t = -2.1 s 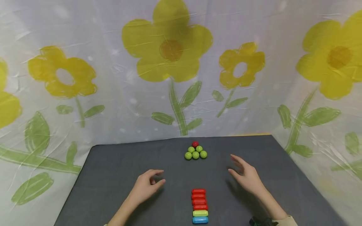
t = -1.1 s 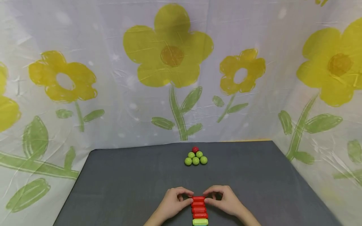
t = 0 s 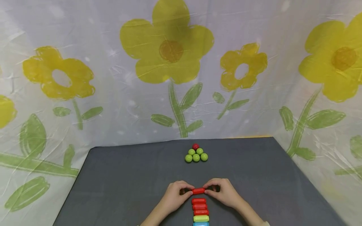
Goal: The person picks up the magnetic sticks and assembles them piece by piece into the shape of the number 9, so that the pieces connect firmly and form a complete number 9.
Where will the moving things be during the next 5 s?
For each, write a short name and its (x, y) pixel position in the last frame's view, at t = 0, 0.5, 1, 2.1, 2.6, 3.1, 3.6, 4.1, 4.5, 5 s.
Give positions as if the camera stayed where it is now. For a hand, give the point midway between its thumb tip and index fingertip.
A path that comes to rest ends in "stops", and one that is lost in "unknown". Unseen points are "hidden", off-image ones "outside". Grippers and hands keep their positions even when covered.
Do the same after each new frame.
red magnetic stick: (199, 191) (197, 178) stops
green magnetic ball: (204, 157) (204, 157) (204, 157) (204, 157) (204, 157) (204, 157) (207, 161) (208, 177) stops
left hand: (190, 189) (189, 177) stops
right hand: (198, 188) (197, 176) (196, 178) (201, 157) (199, 154) (197, 156) (200, 159) (201, 175) (200, 177) (199, 177)

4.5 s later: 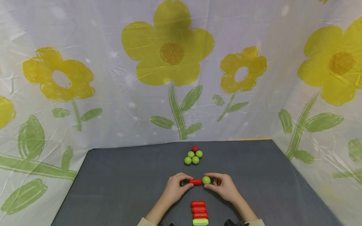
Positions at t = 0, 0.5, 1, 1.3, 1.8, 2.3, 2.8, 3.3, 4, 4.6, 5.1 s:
green magnetic ball: (188, 161) (188, 161) (188, 161) (188, 161) (188, 161) (188, 160) (188, 161) (185, 163) (181, 177) (184, 180) (185, 180)
left hand: (190, 180) (190, 180) (189, 178) (184, 171) (182, 160) (185, 159) (185, 159) (183, 162) (180, 176) (182, 178) (182, 178)

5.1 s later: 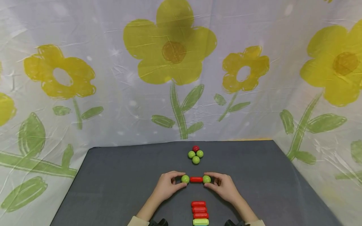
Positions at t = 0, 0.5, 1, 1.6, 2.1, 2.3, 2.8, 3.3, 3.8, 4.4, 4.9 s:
red magnetic stick: (199, 203) (199, 203) (199, 203) (199, 203) (199, 204) (199, 204) (198, 204) (198, 204) (195, 199) (181, 187) (182, 186)
left hand: (183, 177) (183, 177) (184, 174) (194, 200) (194, 200) (193, 200) (193, 201) (193, 203) (190, 198) (177, 186) (179, 186)

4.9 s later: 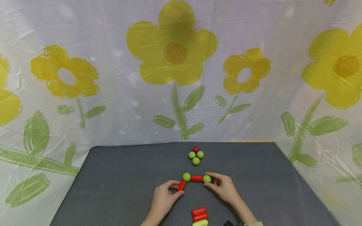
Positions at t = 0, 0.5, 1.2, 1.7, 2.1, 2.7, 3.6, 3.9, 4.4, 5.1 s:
left hand: (179, 186) (182, 190) (183, 190) (183, 180) (187, 179) stops
right hand: (199, 178) (200, 177) (201, 176) (201, 176) (201, 175) (201, 175) (201, 173) (199, 165) (193, 159) (190, 159)

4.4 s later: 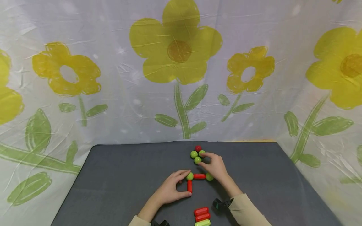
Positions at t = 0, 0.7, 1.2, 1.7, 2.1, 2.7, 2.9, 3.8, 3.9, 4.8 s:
green magnetic ball: (197, 161) (197, 160) (198, 160) (198, 177) (196, 197) (193, 199) (192, 199) (191, 196) stops
right hand: (195, 158) (192, 159) (193, 158) (194, 175) (192, 194) (188, 196) (188, 196) (188, 195) (188, 195) (198, 188)

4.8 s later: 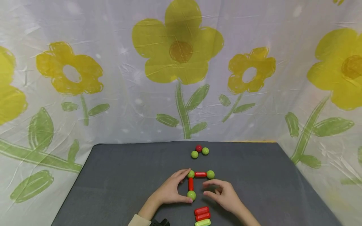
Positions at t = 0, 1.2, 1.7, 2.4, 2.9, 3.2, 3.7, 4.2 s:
red magnetic stick: (202, 211) (202, 211) (201, 210) (202, 209) (203, 200) (204, 198) stops
right hand: (198, 188) (203, 203) (202, 205) (201, 204) (203, 198) (203, 196) stops

